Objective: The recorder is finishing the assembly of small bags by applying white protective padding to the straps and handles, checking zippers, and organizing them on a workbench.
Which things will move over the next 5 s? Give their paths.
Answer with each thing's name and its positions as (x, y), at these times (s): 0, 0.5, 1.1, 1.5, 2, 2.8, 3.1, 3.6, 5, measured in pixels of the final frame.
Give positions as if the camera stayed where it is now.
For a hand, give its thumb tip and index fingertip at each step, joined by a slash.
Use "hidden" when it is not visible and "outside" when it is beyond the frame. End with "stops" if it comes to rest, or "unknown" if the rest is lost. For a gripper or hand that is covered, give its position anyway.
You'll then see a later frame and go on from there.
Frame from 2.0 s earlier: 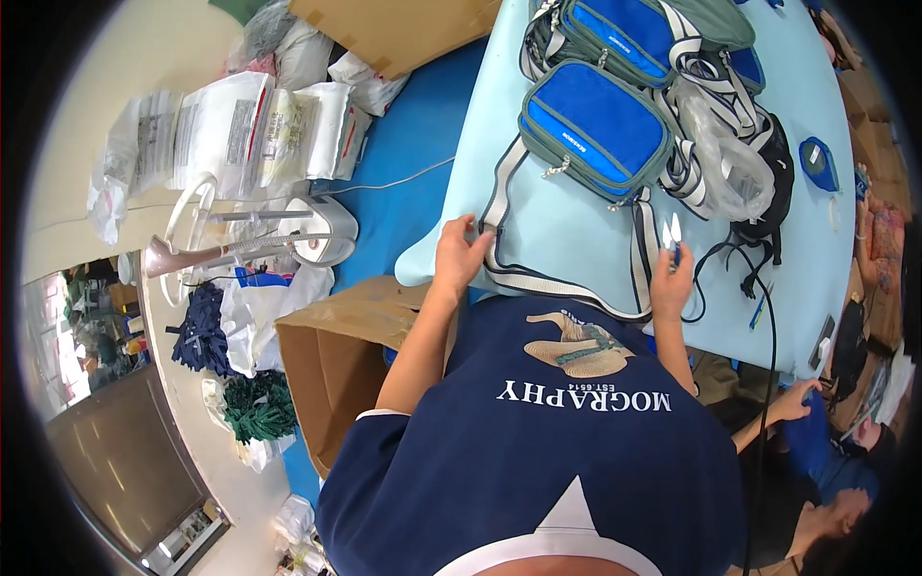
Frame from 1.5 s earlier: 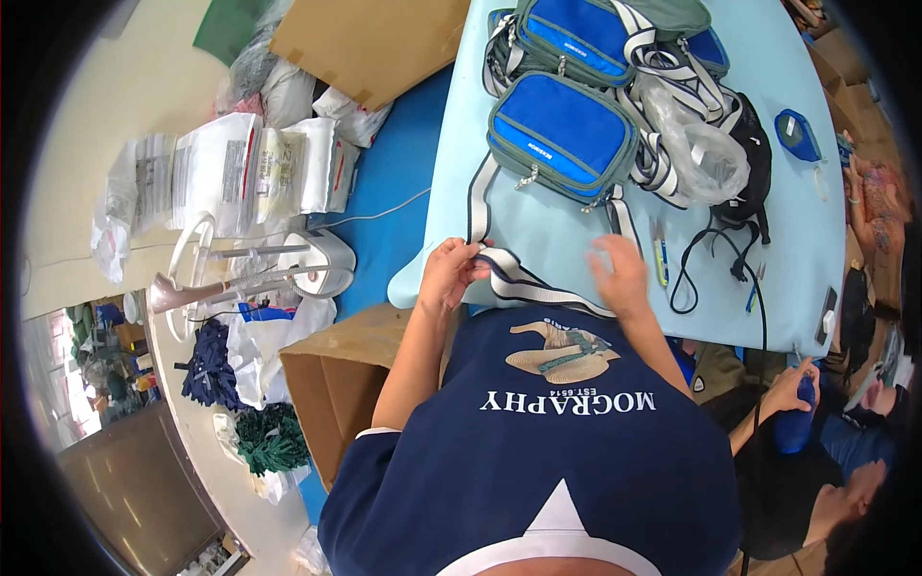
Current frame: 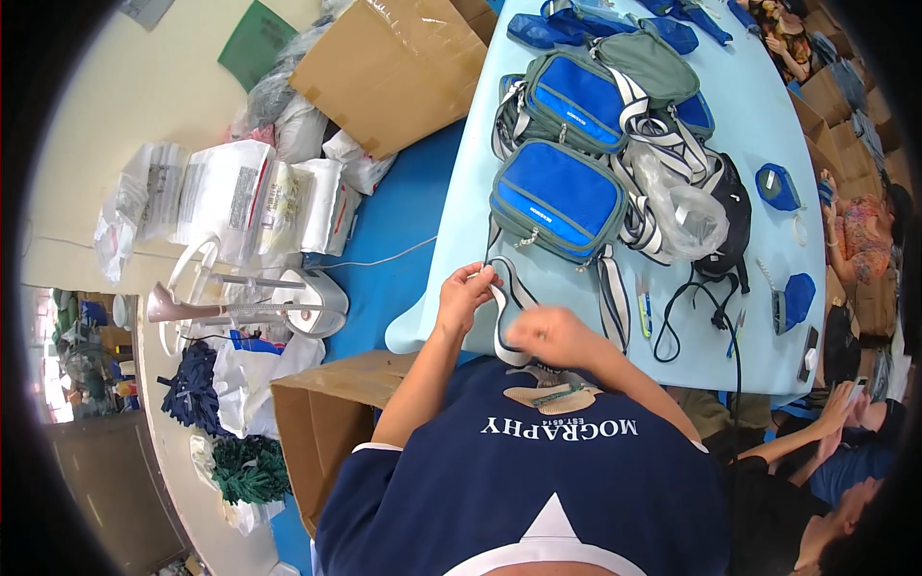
blue and gray shoulder bag with striped strap: (558, 200) (556, 203) (555, 203) (555, 205) (559, 212) (591, 200) (577, 208) (524, 227) (531, 235)
left hand: (490, 265)/(492, 268) (484, 276)/(490, 275) (475, 272)/(485, 268) (494, 266)/(502, 274) (484, 222)/(494, 230) (510, 223)/(511, 201) (491, 247)/(498, 237) (465, 279)/(480, 283) (450, 268)/(452, 264)
right hand: (518, 340)/(519, 333) (503, 311)/(506, 304) (486, 316)/(504, 316) (489, 337)/(507, 341) (475, 360)/(496, 361) (536, 276)/(552, 261) (507, 280)/(521, 272) (472, 322)/(481, 305) (602, 293)/(604, 285)

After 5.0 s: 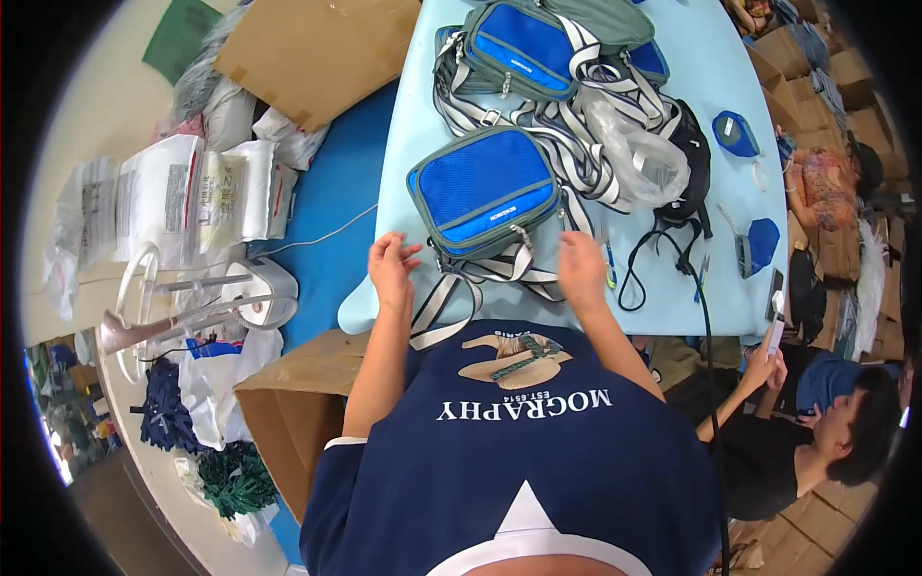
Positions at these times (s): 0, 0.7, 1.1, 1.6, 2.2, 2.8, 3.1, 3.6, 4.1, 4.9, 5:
blue and gray shoulder bag with striped strap: (484, 192) (493, 191) (489, 190) (486, 189) (486, 187) (484, 186) (481, 188) (483, 189) (483, 189) (510, 155) (514, 172)
yellow and blue thread snips: (608, 261) (580, 244) (562, 234) (440, 214) (436, 227) hidden hidden hidden (612, 238) (591, 279) (591, 279)
left hand: (400, 235)/(402, 231) (444, 228)/(440, 213) (440, 226)/(445, 230) (437, 231)/(446, 236) (436, 230)/(445, 235) (437, 231)/(444, 234) (436, 231)/(443, 235) (408, 229)/(416, 233) (356, 252)/(351, 254) (433, 196)/(437, 195) (464, 204)/(469, 200)
right hand: (565, 249)/(566, 239) (613, 266)/(625, 268) (556, 249)/(559, 237) (454, 221)/(462, 210) (454, 215)/(453, 212) (453, 214)/(455, 213) (457, 223)/(460, 220) (458, 224)/(459, 222) (602, 245)/(615, 226) (581, 184)/(603, 153) (572, 164)/(592, 109)

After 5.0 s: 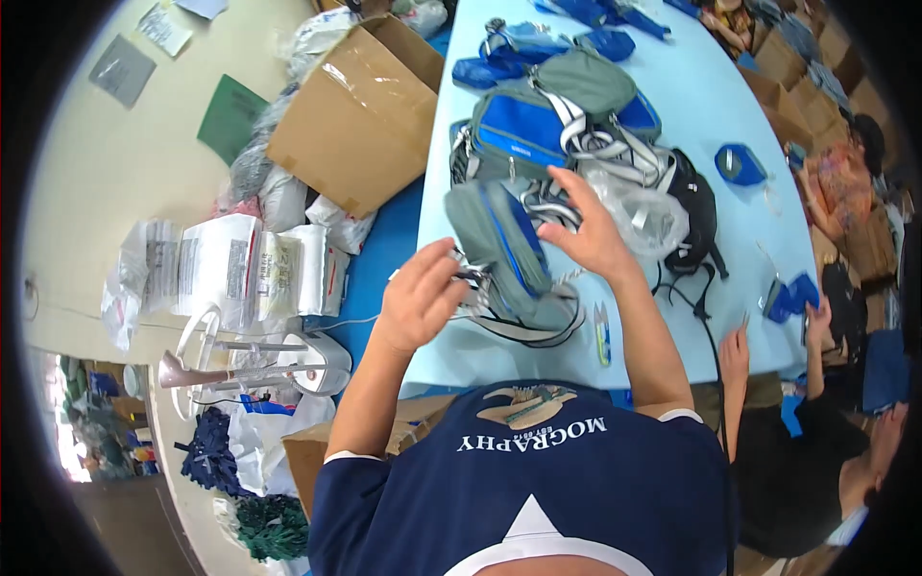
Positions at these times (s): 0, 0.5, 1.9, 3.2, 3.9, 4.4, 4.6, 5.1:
blue and gray shoulder bag with striped strap: (500, 248) (461, 316) (533, 198) (502, 232) stops
left hand: (455, 278)/(456, 274) (374, 248)/(325, 229) (452, 414)/(453, 397) (440, 398)/(426, 365) (453, 417)/(436, 411) (436, 390)/(432, 392) (446, 390)/(440, 392) (451, 411)/(444, 403)
right hand: (545, 233)/(558, 182) (510, 312)/(495, 222) (523, 145)/(527, 121) (526, 387)/(521, 377) (568, 335)/(566, 328) (569, 340)/(563, 336) (546, 359)/(546, 355) (530, 371)/(526, 361)

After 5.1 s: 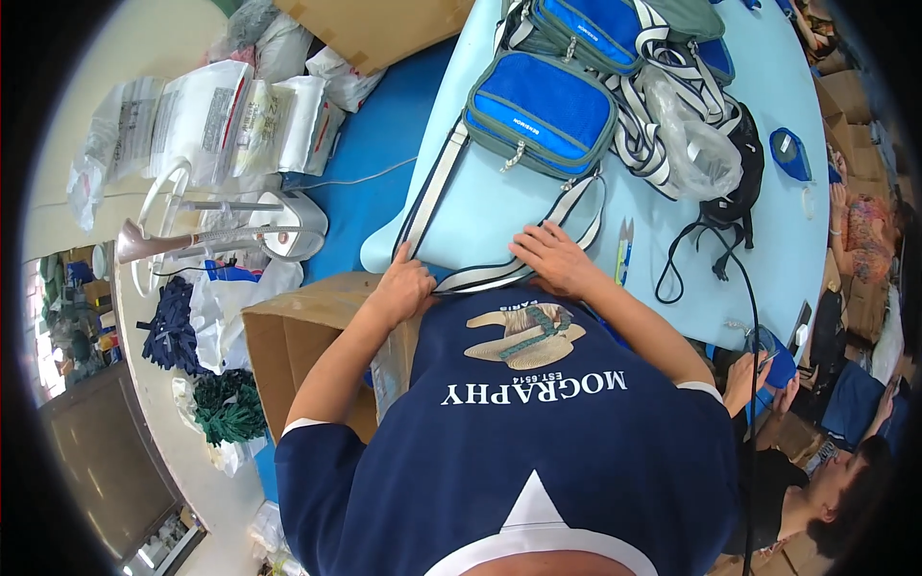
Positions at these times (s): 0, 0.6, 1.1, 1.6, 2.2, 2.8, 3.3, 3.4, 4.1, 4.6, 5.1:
blue and gray shoulder bag with striped strap: (540, 114) (539, 117) (532, 87) (530, 79) (526, 94) (528, 97) (529, 95) (528, 95) (525, 97) (531, 105) (531, 105)
left hand: (435, 300)/(428, 289) (452, 273)/(456, 268) (498, 248)/(508, 243) (508, 264)/(510, 255) (461, 246)/(452, 239) (479, 199)/(477, 198) (468, 231)/(469, 229) (477, 246)/(479, 245) (524, 249)/(530, 240) (530, 241)/(538, 229) (530, 211)/(527, 198)
right hand: (536, 273)/(535, 261) (606, 242)/(608, 235) (553, 158)/(579, 136) (567, 282)/(568, 271) (602, 264)/(601, 255) (575, 257)/(552, 249) (601, 240)/(594, 234) (587, 219)/(587, 216) (590, 208)/(572, 187) (542, 203)/(545, 194) (540, 253)/(555, 229)

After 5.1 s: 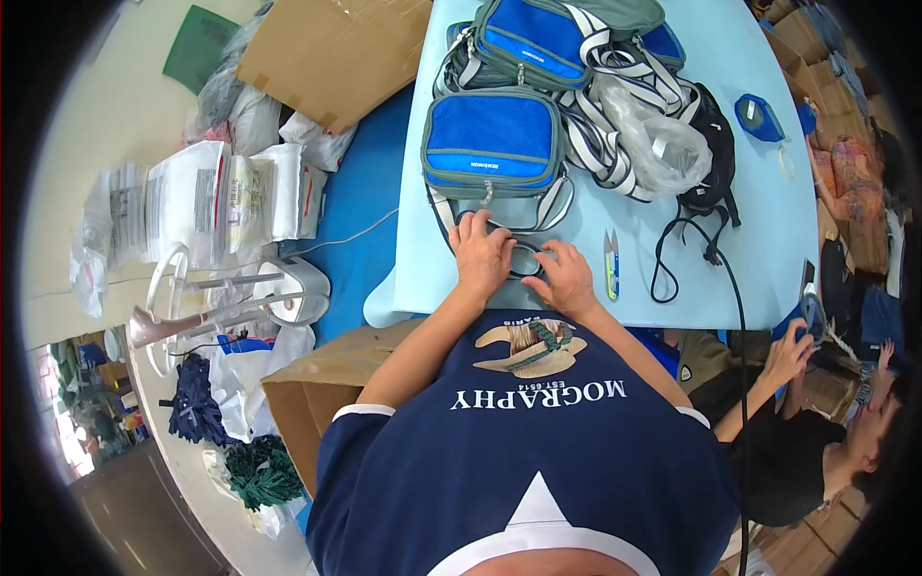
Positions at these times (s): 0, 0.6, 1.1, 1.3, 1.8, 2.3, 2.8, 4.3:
left hand: (513, 245)/(508, 233) (454, 243)/(452, 236) (473, 251)/(471, 237) (477, 252)/(473, 240) (455, 227)/(458, 228) (513, 259)/(517, 228) (497, 234)/(489, 219) (462, 142)/(476, 104)
right hand: (531, 282)/(540, 257) (545, 261)/(552, 253) (569, 240)/(570, 227) (546, 251)/(542, 221) (538, 247)/(535, 219) (538, 249)/(535, 233) (545, 230)/(544, 214) (522, 149)/(513, 116)

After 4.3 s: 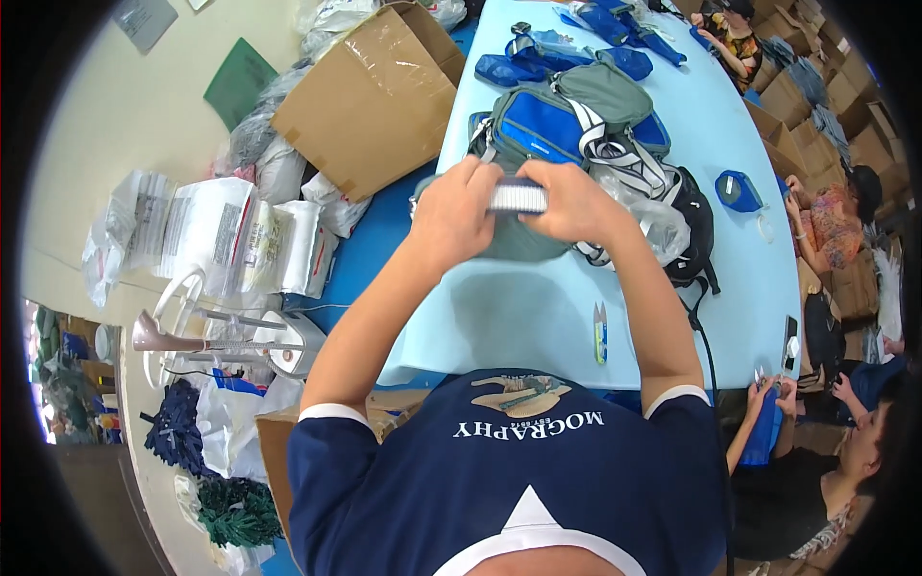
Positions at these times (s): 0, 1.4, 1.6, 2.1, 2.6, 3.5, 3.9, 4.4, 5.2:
blue and gray shoulder bag with striped strap: (507, 220) (499, 259) (501, 260) (502, 262) (500, 258) (503, 255) (506, 258) (505, 263) (513, 260)
left hand: (484, 214)/(498, 183) (451, 300)/(444, 280) (451, 296)/(447, 285) (440, 290)/(439, 280) (498, 284)/(497, 273) (506, 242)/(501, 238) (509, 245)/(505, 241) (459, 304)/(456, 302) (475, 309)/(471, 309)
right hand: (531, 222)/(525, 196) (515, 315)/(509, 289) (515, 307)/(515, 294) (572, 298)/(577, 290) (573, 293)/(575, 290) (541, 290)/(542, 289) (545, 280)/(540, 273) (539, 291)/(546, 292) (466, 268)/(478, 247)

